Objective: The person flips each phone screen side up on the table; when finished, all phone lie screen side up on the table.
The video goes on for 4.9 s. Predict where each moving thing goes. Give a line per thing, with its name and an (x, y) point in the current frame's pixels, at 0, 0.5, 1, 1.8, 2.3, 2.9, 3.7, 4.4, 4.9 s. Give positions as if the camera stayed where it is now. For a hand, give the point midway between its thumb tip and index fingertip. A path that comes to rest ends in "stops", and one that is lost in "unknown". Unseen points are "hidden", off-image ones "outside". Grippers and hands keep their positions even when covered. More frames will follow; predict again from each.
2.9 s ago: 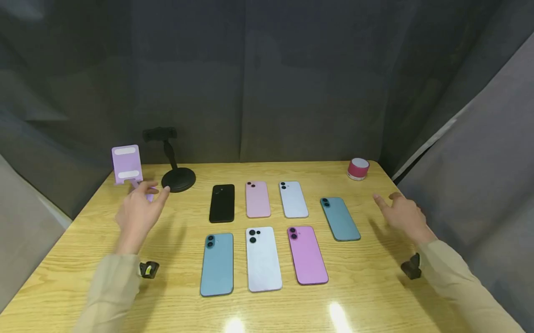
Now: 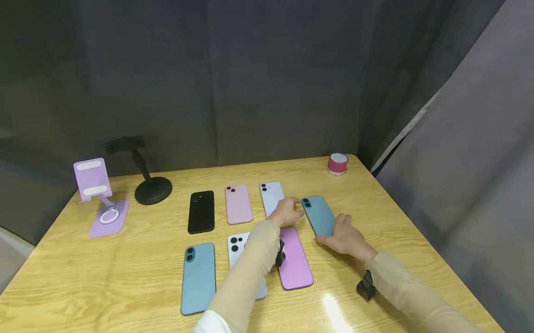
left hand: (309, 204) (311, 205) (313, 206) (312, 207) (314, 211) (315, 209) (315, 198) (323, 194) (324, 193)

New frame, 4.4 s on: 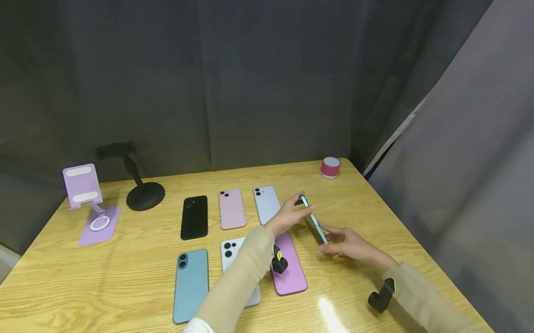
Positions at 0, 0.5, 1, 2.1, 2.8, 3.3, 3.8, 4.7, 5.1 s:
left hand: (316, 198) (317, 197) (315, 197) (305, 202) (308, 203) (306, 209) (305, 213) stops

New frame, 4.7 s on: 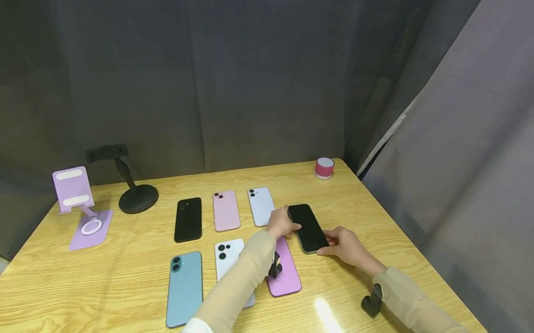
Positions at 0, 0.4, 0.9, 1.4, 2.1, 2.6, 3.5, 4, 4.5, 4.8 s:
left hand: (301, 214) (302, 214) (302, 216) (302, 216) (301, 216) (302, 219) (282, 231) (275, 236) (274, 241) (275, 242)
right hand: (326, 239) (326, 238) (326, 238) (326, 238) (326, 238) (326, 238) (331, 256) (307, 275) (299, 278) (297, 278)

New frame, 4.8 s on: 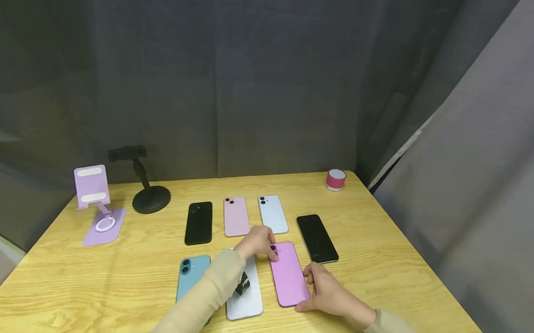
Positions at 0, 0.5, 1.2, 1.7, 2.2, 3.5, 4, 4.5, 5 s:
left hand: (284, 250) (284, 249) (284, 248) (283, 248) (283, 248) (288, 249) (289, 244) (297, 242) (296, 246)
right hand: (306, 289) (306, 288) (304, 280) (304, 280) (303, 278) (295, 275) stops

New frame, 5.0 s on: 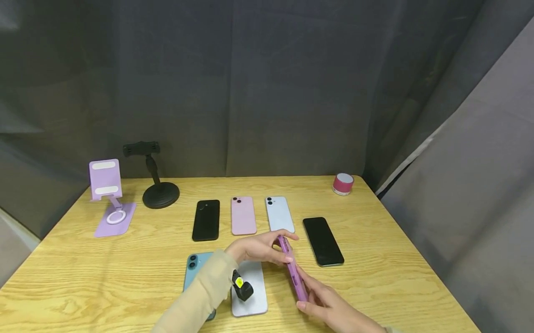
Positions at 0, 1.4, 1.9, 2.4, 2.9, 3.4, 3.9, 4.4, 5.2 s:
left hand: (302, 247) (299, 243) (292, 242) (289, 245) (289, 245) (288, 247) stops
right hand: (303, 276) (313, 274) (316, 273) (313, 278) (311, 281) (313, 292) (313, 293) (313, 292) (313, 289)

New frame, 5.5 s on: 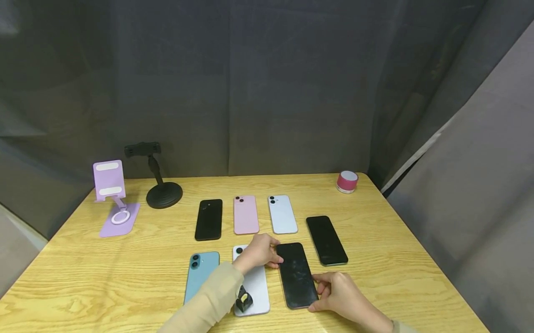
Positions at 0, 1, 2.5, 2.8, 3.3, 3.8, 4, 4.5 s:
left hand: (288, 249) (289, 250) (259, 250) (255, 250) stops
right hand: (317, 288) (318, 290) (268, 293) (267, 293) (268, 290) stops

